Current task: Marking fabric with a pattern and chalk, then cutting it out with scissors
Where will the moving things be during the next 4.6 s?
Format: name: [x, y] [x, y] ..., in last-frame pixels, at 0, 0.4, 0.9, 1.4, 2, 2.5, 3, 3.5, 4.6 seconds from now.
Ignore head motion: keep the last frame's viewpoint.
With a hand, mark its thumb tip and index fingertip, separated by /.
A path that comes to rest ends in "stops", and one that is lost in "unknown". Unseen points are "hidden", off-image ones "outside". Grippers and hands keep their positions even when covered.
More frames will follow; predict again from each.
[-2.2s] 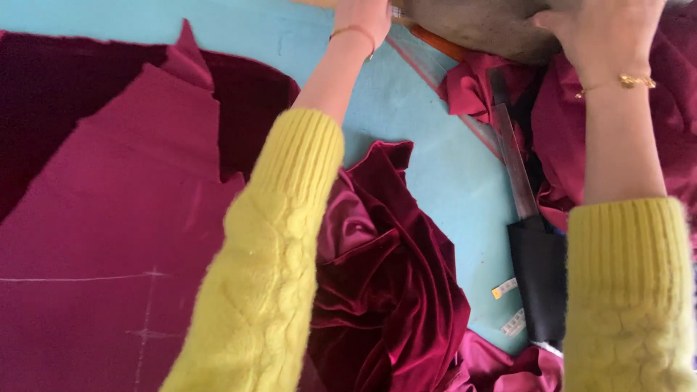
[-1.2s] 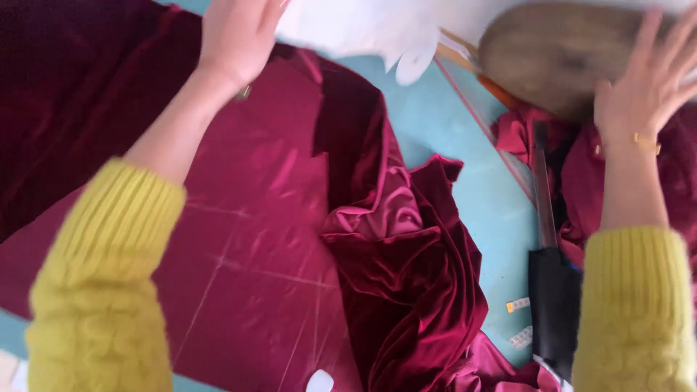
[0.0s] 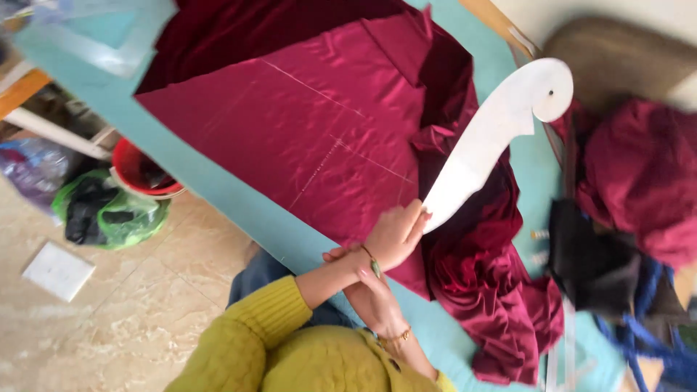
white French curve ruler: [490, 136] [406, 147] [315, 85] [319, 87] [327, 114] [357, 90] [376, 123] [380, 132] [400, 153]
white tailor's chalk: [394, 249] [394, 249] [394, 249] [394, 249] [394, 249] [395, 249] [442, 232] [457, 254] [430, 155]
burgundy velvet fabric: [348, 136] [348, 136] [358, 147] [355, 136] [346, 145] stops
left hand: [427, 215]/[418, 223] [327, 167]/[328, 161] [242, 107]/[241, 124] [246, 104]/[243, 121] [249, 111]/[248, 128] [314, 175]/[309, 172] [342, 203]/[345, 202] [355, 214]/[357, 213] [349, 172]/[357, 142]
right hand: [361, 266]/[342, 252] [291, 247]/[318, 232] [440, 261]/[453, 241] [587, 259]/[618, 239] [555, 187]/[584, 190] [388, 257]/[401, 235] [453, 229]/[444, 223] [468, 251]/[458, 247] [434, 144]/[434, 160]

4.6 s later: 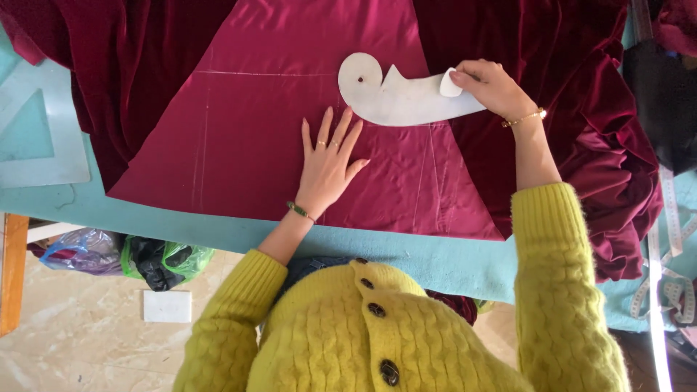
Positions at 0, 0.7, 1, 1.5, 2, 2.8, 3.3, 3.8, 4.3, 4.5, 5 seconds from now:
white French curve ruler: [414, 102] [422, 103] [425, 103] stops
white tailor's chalk: [450, 84] [473, 102] [475, 106] [477, 107] [476, 107] [476, 107] [422, 145] [353, 120] [361, 125] [364, 127] [372, 131]
left hand: [367, 159]/[360, 122] [373, 159]/[368, 119] [374, 159]/[369, 120] [374, 158]/[371, 120] [373, 157]/[368, 119] [359, 117]/[356, 129] [367, 112]/[412, 102] [372, 120]/[423, 99] [375, 121]/[427, 97] [373, 120]/[425, 98] [368, 116]/[427, 99]
right hand: [452, 72]/[459, 93] [485, 95]/[477, 98] [485, 98]/[477, 97] [488, 101]/[482, 101] [489, 101]/[481, 102] [489, 105]/[481, 107] [421, 147]/[424, 145] [352, 125]/[351, 118] [340, 102]/[339, 114] [344, 109]/[334, 120] [383, 134]/[377, 140]

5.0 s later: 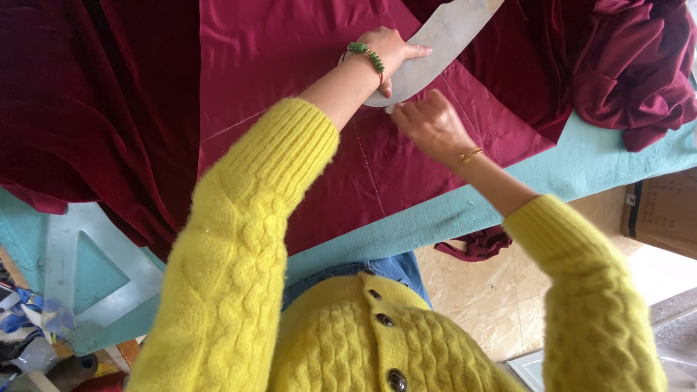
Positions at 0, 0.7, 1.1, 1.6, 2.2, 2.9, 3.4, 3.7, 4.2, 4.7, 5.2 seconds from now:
white French curve ruler: [430, 50] [433, 48] [431, 50] [432, 44] [436, 46] [442, 49] [428, 70] [437, 71] outside outside outside
white tailor's chalk: [390, 109] [451, 68] [392, 110] [390, 112] [389, 114] [488, 25] [465, 27] [469, 19] outside [441, 172] [420, 227]
left hand: [378, 97]/[428, 48] [381, 99]/[425, 50] [381, 100]/[425, 49] [384, 100]/[424, 50] [383, 102]/[424, 52] [378, 97]/[422, 48] [404, 163]/[397, 131] [399, 186]/[381, 162] [397, 185]/[380, 161] [371, 225]/[345, 208] [414, 231]/[400, 206]
right hand: [406, 108]/[404, 118] [459, 60]/[458, 63] [397, 105]/[404, 114] [358, 104]/[348, 112] [402, 113]/[397, 117] [488, 23]/[493, 26] [462, 36]/[463, 23] [468, 24]/[469, 20] outside [437, 175]/[438, 171] [428, 228]/[413, 211]

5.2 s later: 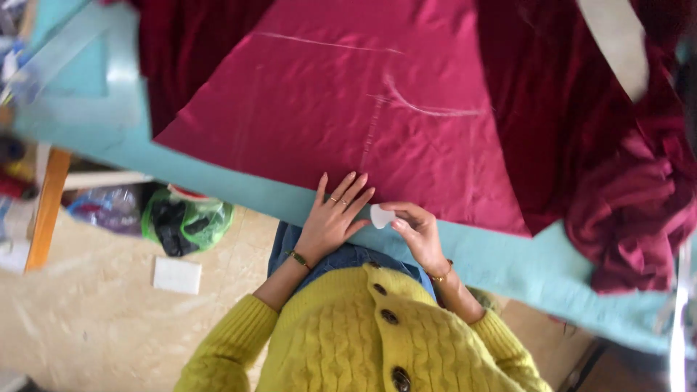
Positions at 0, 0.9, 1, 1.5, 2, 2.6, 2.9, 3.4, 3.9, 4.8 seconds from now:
white tailor's chalk: [381, 216] [691, 274] [691, 260] outside outside outside outside [441, 335] [471, 317] [483, 184]
long clear plastic ruler: [686, 261] [686, 261] [686, 261] outside outside [509, 278] [437, 288] [439, 300] [446, 296] [445, 288]
left hand: [373, 221]/[377, 190] [431, 243]/[451, 215] [434, 245]/[454, 220] [433, 247]/[438, 224] [431, 245]/[435, 225] [438, 230]/[456, 206] [443, 232]/[463, 202] [440, 233]/[462, 210] stops
right hand: [387, 218]/[385, 200] outside/[695, 283] outside outside outside outside outside [447, 332]/[445, 328] [477, 316]/[474, 313] [481, 184]/[483, 182]

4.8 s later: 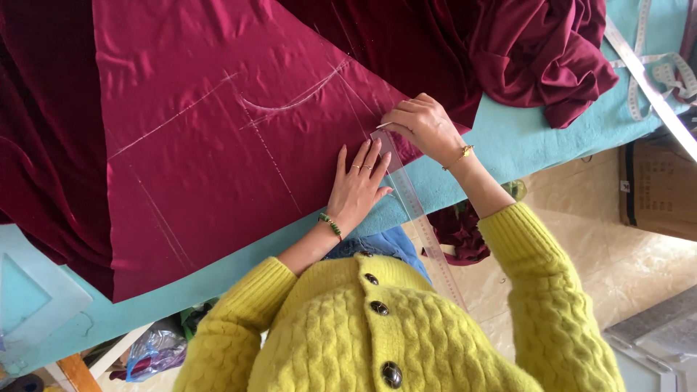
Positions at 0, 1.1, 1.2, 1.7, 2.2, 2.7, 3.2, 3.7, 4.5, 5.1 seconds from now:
white tailor's chalk: [384, 125] [409, 123] [424, 148] [423, 270] [348, 278] [346, 261] [346, 246] [357, 188] [379, 225] [394, 235]
long clear plastic ruler: [423, 231] [425, 233] [425, 236] [408, 222] [197, 150] [184, 215] [223, 233] [221, 233] [228, 228] [393, 63]
left hand: [393, 186]/[390, 154] [389, 185]/[389, 153] [390, 185]/[389, 153] [392, 190]/[380, 152] [203, 152]/[228, 157] [284, 179]/[265, 178] [306, 191]/[284, 193] [306, 192]/[285, 191] [306, 192]/[283, 191] [355, 179]/[358, 168]
right hand: [382, 128]/[385, 123] [418, 120]/[422, 128] [427, 154]/[435, 152] [419, 273]/[418, 272] [343, 277]/[340, 278] [345, 259]/[345, 257] [345, 245]/[348, 242] [355, 190]/[359, 182] [377, 232]/[377, 216] [393, 236]/[398, 233]

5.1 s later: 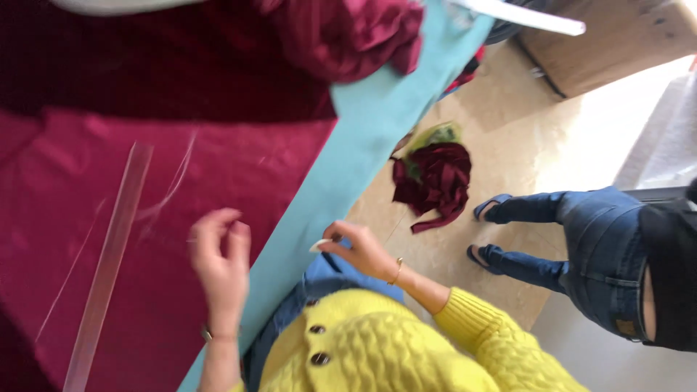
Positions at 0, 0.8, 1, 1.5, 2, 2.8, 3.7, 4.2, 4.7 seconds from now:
white French curve ruler: [125, 4] [125, 4] [125, 4] [125, 4] [136, 14] [128, 41] [326, 132] [336, 133] [333, 156]
white tailor's chalk: [320, 246] [406, 152] [407, 143] [393, 142] [386, 134] [384, 130] [403, 139] [377, 118] [342, 143]
left hand: [239, 226]/[233, 215] outside outside [256, 4]/outside [214, 7]/outside [182, 30]/outside [414, 194]/[416, 196] [391, 193]/[402, 183] [352, 193]/[342, 180]
right hand: [319, 248]/[324, 242] [406, 152]/[410, 150] [406, 145]/[410, 141] [392, 142]/[398, 143] [385, 131]/[390, 135] [384, 126]/[388, 134] [402, 133]/[393, 144] [379, 116]/[380, 120] [339, 141]/[346, 134]

